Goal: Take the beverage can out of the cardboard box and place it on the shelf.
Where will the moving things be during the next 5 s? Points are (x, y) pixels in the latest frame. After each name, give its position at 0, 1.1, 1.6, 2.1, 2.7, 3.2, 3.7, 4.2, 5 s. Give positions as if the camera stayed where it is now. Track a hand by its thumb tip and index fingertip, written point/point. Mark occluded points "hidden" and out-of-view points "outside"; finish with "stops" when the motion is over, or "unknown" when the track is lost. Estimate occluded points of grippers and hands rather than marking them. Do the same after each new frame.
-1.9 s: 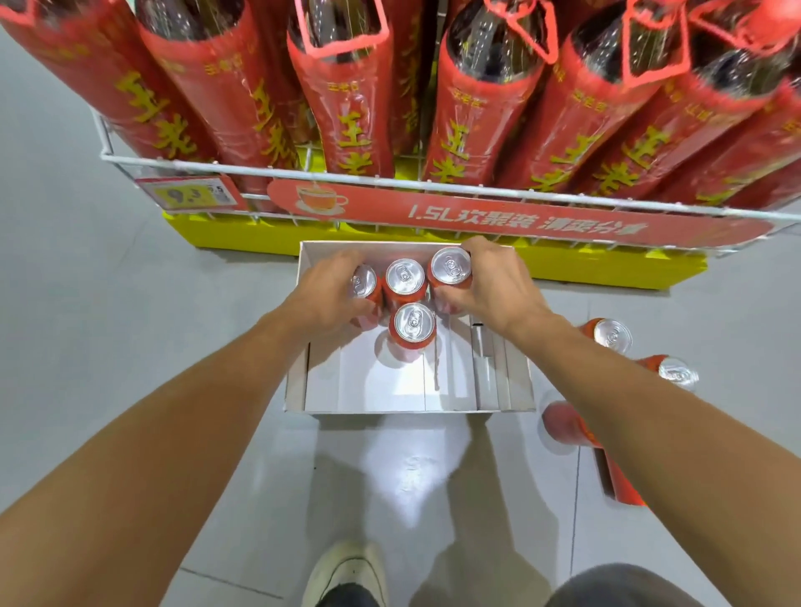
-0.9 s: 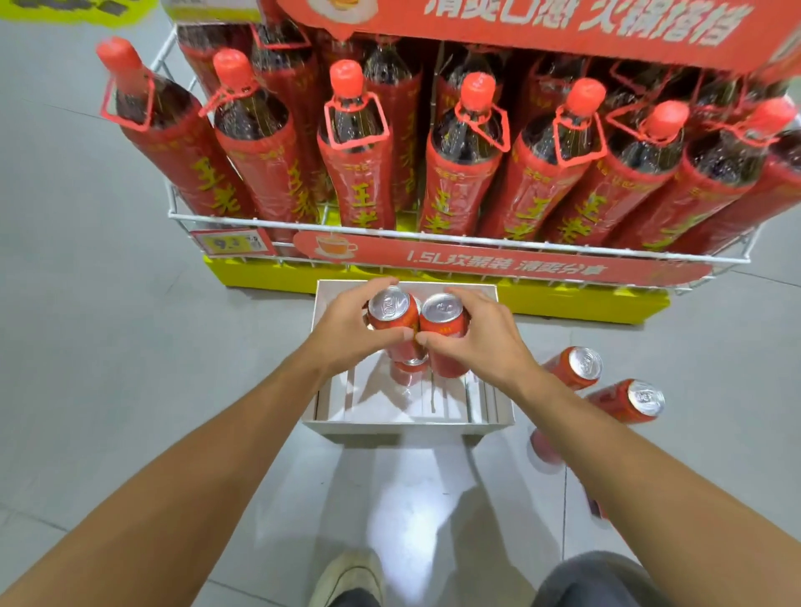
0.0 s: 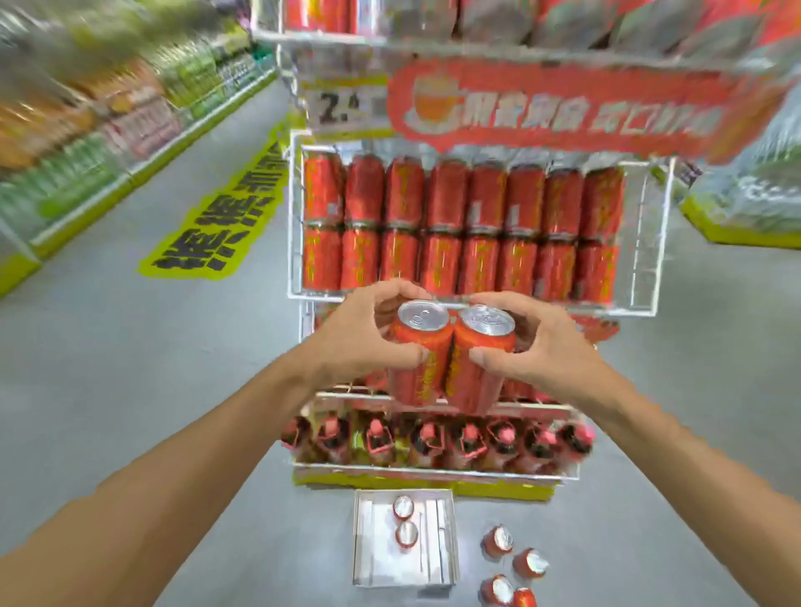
red beverage can: (419, 352) outside outside outside outside outside outside outside outside
red beverage can: (479, 358) outside outside outside outside outside outside outside outside
left hand: (421, 358)/(428, 313) outside outside outside outside outside outside outside outside
right hand: (471, 351)/(469, 301) outside outside outside outside outside outside outside outside

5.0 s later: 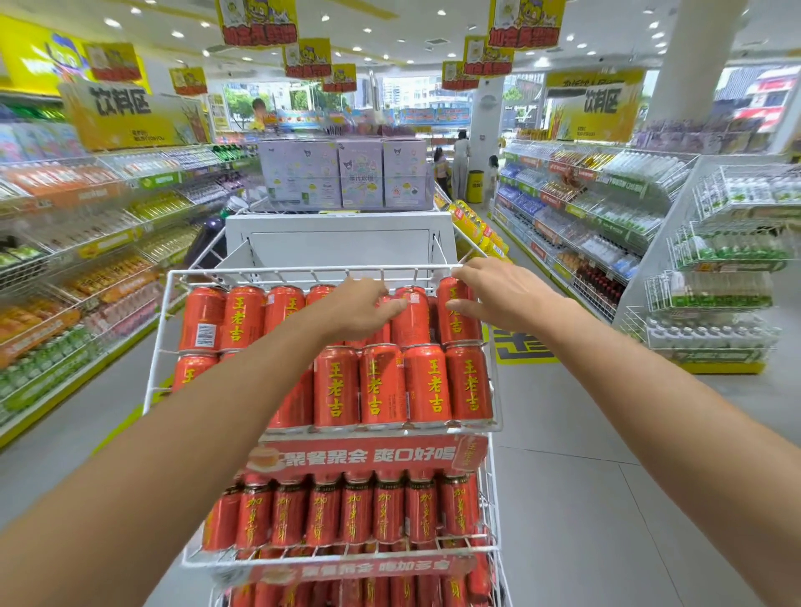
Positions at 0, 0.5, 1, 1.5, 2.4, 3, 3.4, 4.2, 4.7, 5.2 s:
red beverage can: (458, 309) (446, 324) stops
red beverage can: hidden hidden outside outside outside outside outside (224, 443) (352, 309) (370, 309)
red beverage can: hidden hidden outside outside outside outside outside (292, 429) (399, 311) (414, 306)
left hand: (406, 298)/(380, 312) (328, 440)/(285, 435) outside outside outside outside outside (254, 397)/(258, 376) (369, 270)/(362, 274) (392, 269)/(369, 275)
right hand: (447, 304)/(460, 280) (413, 432)/(449, 393) outside outside outside outside outside (276, 386)/(321, 372) (368, 278)/(426, 296) (384, 279)/(438, 283)

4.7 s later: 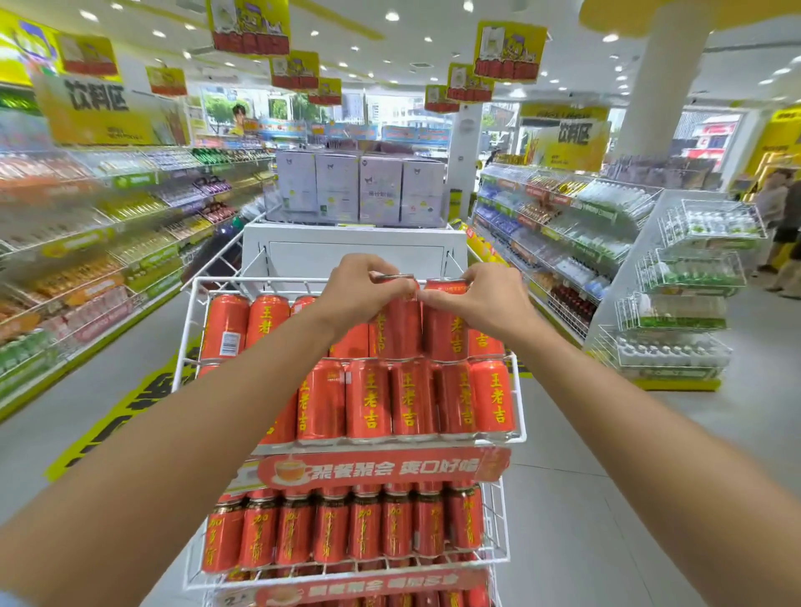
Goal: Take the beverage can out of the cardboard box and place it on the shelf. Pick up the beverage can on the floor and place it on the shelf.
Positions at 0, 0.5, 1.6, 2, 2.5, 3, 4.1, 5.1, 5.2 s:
red beverage can: (397, 319) (405, 319) (410, 321) (410, 320) (411, 320) (408, 331) stops
left hand: (414, 282)/(403, 285) (427, 282)/(401, 287) (420, 304)/(403, 286) (422, 303)/(404, 283) (424, 304)/(403, 283) (411, 314)/(376, 308) outside outside outside
right hand: (417, 290)/(465, 308) (420, 291)/(472, 296) (434, 302)/(470, 310) (434, 303)/(464, 307) (436, 303)/(463, 305) (444, 308)/(468, 310) outside outside outside

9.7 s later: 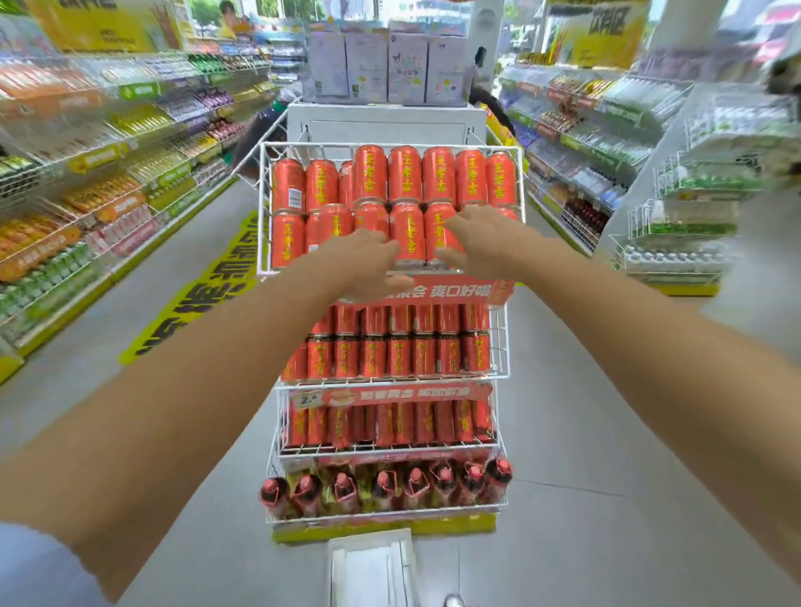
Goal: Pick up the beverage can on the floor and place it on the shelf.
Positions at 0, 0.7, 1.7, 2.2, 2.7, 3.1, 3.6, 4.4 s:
red beverage can: (453, 601) (453, 601) outside (454, 564) (439, 337) (319, 277) (290, 197) (294, 231)
red beverage can: outside outside outside (476, 563) (487, 330) (369, 261) (331, 181) (327, 170)
left hand: (419, 282)/(389, 253) (461, 504)/(440, 483) outside/(459, 606) (461, 578)/(452, 548) (466, 327)/(426, 308) (334, 257)/(315, 244) (297, 181)/(303, 169) (298, 217)/(306, 207)
right hand: (432, 251)/(453, 236) (490, 496)/(501, 482) outside (468, 566)/(481, 544) (462, 338)/(477, 299) (342, 259)/(369, 223) (303, 168)/(338, 163) (299, 152)/(341, 151)

